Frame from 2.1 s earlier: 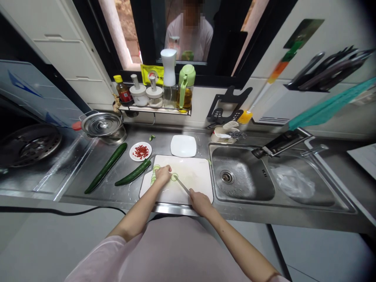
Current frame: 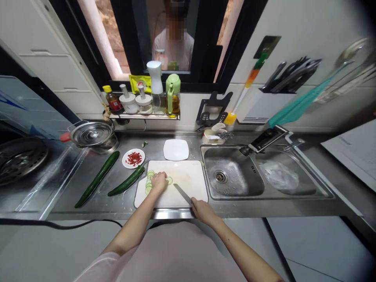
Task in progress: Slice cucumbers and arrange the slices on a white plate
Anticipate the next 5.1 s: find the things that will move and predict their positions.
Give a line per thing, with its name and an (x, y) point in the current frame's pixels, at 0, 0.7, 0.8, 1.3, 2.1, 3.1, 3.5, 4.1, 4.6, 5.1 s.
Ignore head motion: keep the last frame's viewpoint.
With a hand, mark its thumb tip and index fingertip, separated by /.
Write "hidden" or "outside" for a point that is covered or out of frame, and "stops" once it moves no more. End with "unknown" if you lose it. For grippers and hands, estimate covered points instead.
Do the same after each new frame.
kitchen knife with black handle: (186, 197) (186, 189) (185, 188) (184, 183) (203, 180) stops
square white plate: (176, 150) (176, 150) (176, 150) (176, 150) (176, 150) (176, 150) (178, 149) (178, 157) (177, 182) (175, 185)
thin cucumber slice: (170, 181) (166, 188) (158, 191) (151, 195) stops
left hand: (166, 180)/(166, 178) (162, 187)/(163, 185) (157, 190)/(158, 188) (144, 193)/(146, 190) (153, 184)/(153, 182) (167, 157)/(163, 152) (166, 156)/(165, 153) (163, 164)/(163, 161) (160, 190)/(161, 185) (161, 192)/(161, 186)
right hand: (194, 205)/(193, 204) (192, 195)/(192, 195) (191, 194)/(191, 195) (190, 189)/(190, 190) (204, 180)/(204, 180) (204, 164)/(207, 160) (189, 153)/(189, 152) (191, 161)/(191, 158) (192, 187)/(192, 182) (193, 190)/(191, 185)

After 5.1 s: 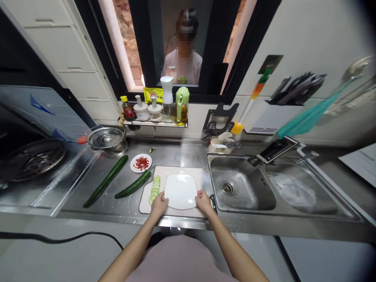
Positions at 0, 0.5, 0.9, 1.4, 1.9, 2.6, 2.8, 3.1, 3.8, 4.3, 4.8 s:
thin cucumber slice: (152, 201) (152, 201) (154, 201) (167, 193) (176, 184) (178, 180) stops
left hand: (166, 198)/(165, 192) (154, 203)/(151, 197) (150, 202)/(147, 200) (161, 192)/(160, 189) (172, 181)/(168, 176) (179, 177)/(175, 172) (179, 177)/(176, 170) (179, 178)/(177, 169) (177, 179)/(178, 171) (178, 179)/(178, 173) (178, 179)/(178, 174)
right hand: (198, 198)/(196, 193) (197, 196)/(196, 192) (197, 192)/(199, 186) (184, 185)/(182, 182) (179, 179)/(179, 182) (183, 180)/(182, 181) stops

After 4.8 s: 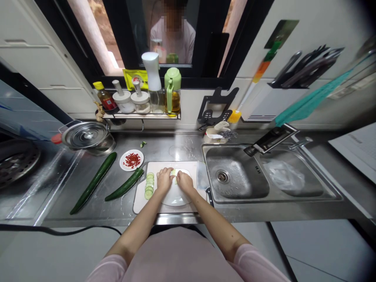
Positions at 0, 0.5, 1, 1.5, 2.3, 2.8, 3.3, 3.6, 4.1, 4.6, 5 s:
thin cucumber slice: (149, 194) (149, 194) (149, 194) (149, 194) (149, 194) (149, 195) (158, 190) (170, 177) (171, 174) (172, 171) (172, 171)
left hand: (173, 175)/(173, 170) (173, 175)/(174, 169) (173, 175)/(173, 169) (170, 176)/(170, 171) (150, 198)/(148, 196) (147, 197)/(143, 195) (154, 189)/(153, 187) (166, 175)/(165, 169) (168, 169)/(167, 166) (171, 173)/(166, 161) (172, 171)/(167, 159)
right hand: (178, 176)/(178, 176) (178, 176)/(178, 176) (178, 176)/(178, 176) (181, 178)/(180, 176) (190, 185)/(188, 186) (187, 185)/(185, 185) (183, 182)/(182, 182) (173, 176)/(171, 174) (176, 173)/(173, 173) (176, 174)/(175, 175) (177, 171)/(177, 174)

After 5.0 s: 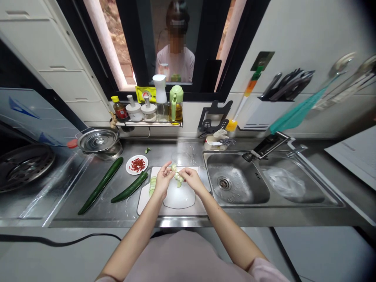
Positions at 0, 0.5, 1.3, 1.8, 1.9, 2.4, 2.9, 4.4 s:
left hand: (176, 171)/(171, 161) (175, 174)/(171, 169) (174, 181)/(174, 178) (174, 180)/(174, 179) (174, 180)/(174, 179) (176, 177)/(174, 178) stops

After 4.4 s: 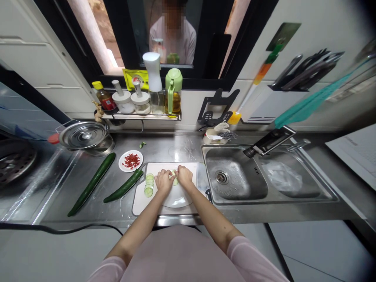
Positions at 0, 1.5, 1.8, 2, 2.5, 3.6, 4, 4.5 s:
thin cucumber slice: (149, 192) (149, 192) (149, 192) (148, 193) (147, 196) (172, 181) (173, 178) (176, 179)
left hand: (174, 175)/(171, 176) (147, 195)/(141, 194) (149, 194)/(142, 194) (149, 195)/(143, 195) (150, 194)/(147, 191) (172, 177)/(167, 170) (173, 177)/(167, 168) (178, 179)/(173, 168)
right hand: (176, 171)/(178, 170) (190, 187)/(189, 189) (190, 187)/(189, 190) (189, 188)/(188, 190) (190, 187)/(189, 190) (176, 181)/(173, 180) (177, 180)/(176, 182) (180, 180)/(179, 181)

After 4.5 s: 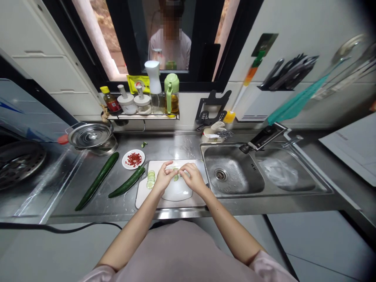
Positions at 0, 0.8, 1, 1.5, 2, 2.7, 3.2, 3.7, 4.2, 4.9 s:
thin cucumber slice: (176, 172) (179, 171) (180, 172) (183, 176) (184, 180) stops
left hand: (178, 170)/(173, 162) (181, 172)/(175, 161) (181, 173)/(177, 163) (182, 180)/(184, 173) (182, 179)/(182, 174) (183, 180)/(182, 175) (183, 180)/(183, 176) (183, 180)/(183, 176) (183, 180)/(183, 176) (172, 170)/(172, 167)
right hand: (180, 171)/(179, 173) (182, 173)/(182, 175) (183, 174)/(183, 176) (187, 181)/(185, 183) (187, 182)/(187, 183) (187, 186)/(187, 185) (187, 187)/(187, 186) (187, 187)/(187, 185) (187, 187)/(187, 185) (196, 178)/(194, 175)

